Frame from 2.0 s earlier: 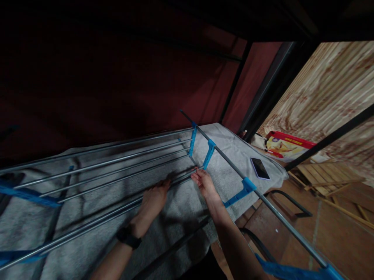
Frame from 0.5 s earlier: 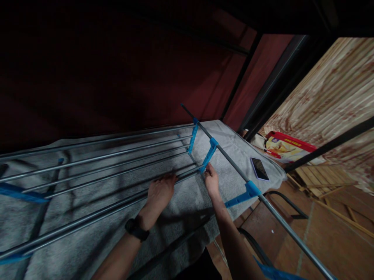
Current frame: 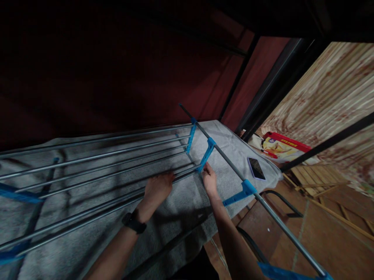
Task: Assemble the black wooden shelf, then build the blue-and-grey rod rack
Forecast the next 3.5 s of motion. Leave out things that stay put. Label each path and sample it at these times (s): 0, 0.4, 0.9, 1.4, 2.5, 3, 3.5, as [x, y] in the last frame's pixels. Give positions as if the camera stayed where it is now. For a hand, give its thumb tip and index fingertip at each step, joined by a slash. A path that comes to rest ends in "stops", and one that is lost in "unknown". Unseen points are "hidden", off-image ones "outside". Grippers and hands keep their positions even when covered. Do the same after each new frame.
grey metal rod: [137, 191] [130, 197] [129, 203] [132, 201] [129, 202] [130, 200] [132, 199]
blue-and-grey rod rack frame: [142, 204] [135, 209] [133, 217] [138, 213] stops
left hand: [173, 177]/[173, 178] [174, 181]/[174, 174] [135, 218]/[142, 202] [2, 277]/outside outside outside outside
right hand: [204, 172]/[201, 162] [202, 174]/[206, 164] [169, 195]/[159, 185] [112, 219]/[92, 222] [32, 252]/[17, 252] outside outside

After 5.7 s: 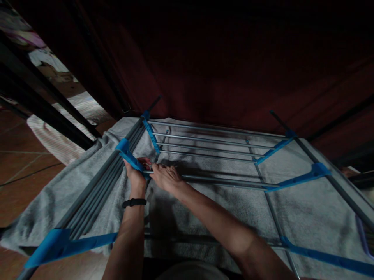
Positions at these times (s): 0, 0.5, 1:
left hand: [125, 159]/[145, 162] [135, 161]/[142, 169] [139, 162]/[145, 169]

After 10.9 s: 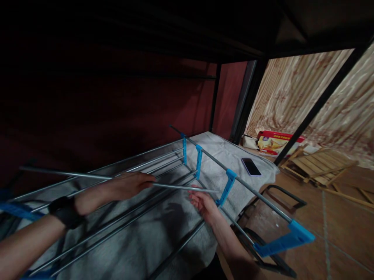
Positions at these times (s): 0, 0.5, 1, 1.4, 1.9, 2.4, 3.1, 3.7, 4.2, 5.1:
grey metal rod: [137, 183] [139, 202] [145, 204] [140, 199] [139, 195] [140, 195] [140, 198] [139, 198] [132, 208] [135, 206]
blue-and-grey rod rack frame: [149, 212] [149, 212] [149, 212] [149, 212] [149, 212] [143, 210] [144, 212] [143, 217] stops
left hand: [148, 177]/[147, 177] [153, 199]/[157, 195] [163, 197]/[167, 192] [162, 188]/[164, 185] [161, 185]/[165, 180] [166, 182]/[168, 180] [167, 180]/[168, 182] [164, 184]/[168, 177] [141, 201]/[146, 184] outside
right hand: [194, 194]/[193, 188] [202, 176]/[202, 176] [195, 171]/[195, 171] [189, 166]/[189, 167] [190, 167]/[190, 167] [201, 168]/[200, 158] [201, 169]/[198, 158] [200, 174]/[203, 162] [165, 192]/[154, 182] [147, 201]/[135, 205]

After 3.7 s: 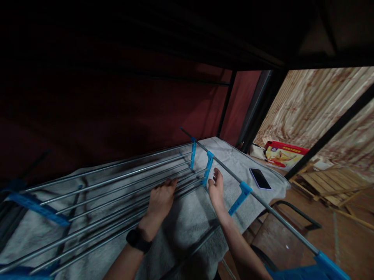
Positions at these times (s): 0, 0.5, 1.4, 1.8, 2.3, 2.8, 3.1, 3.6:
grey metal rod: [146, 201] [139, 211] [142, 208] [138, 210] [143, 208] stops
left hand: [173, 188]/[177, 181] [149, 204]/[155, 187] outside/[4, 260] outside outside outside outside outside/[2, 262]
right hand: [210, 181]/[213, 168] [173, 197]/[163, 185] [154, 204]/[142, 207] [81, 249]/[64, 252] outside/[5, 279] outside/[4, 279] outside/[12, 278] outside/[11, 277]

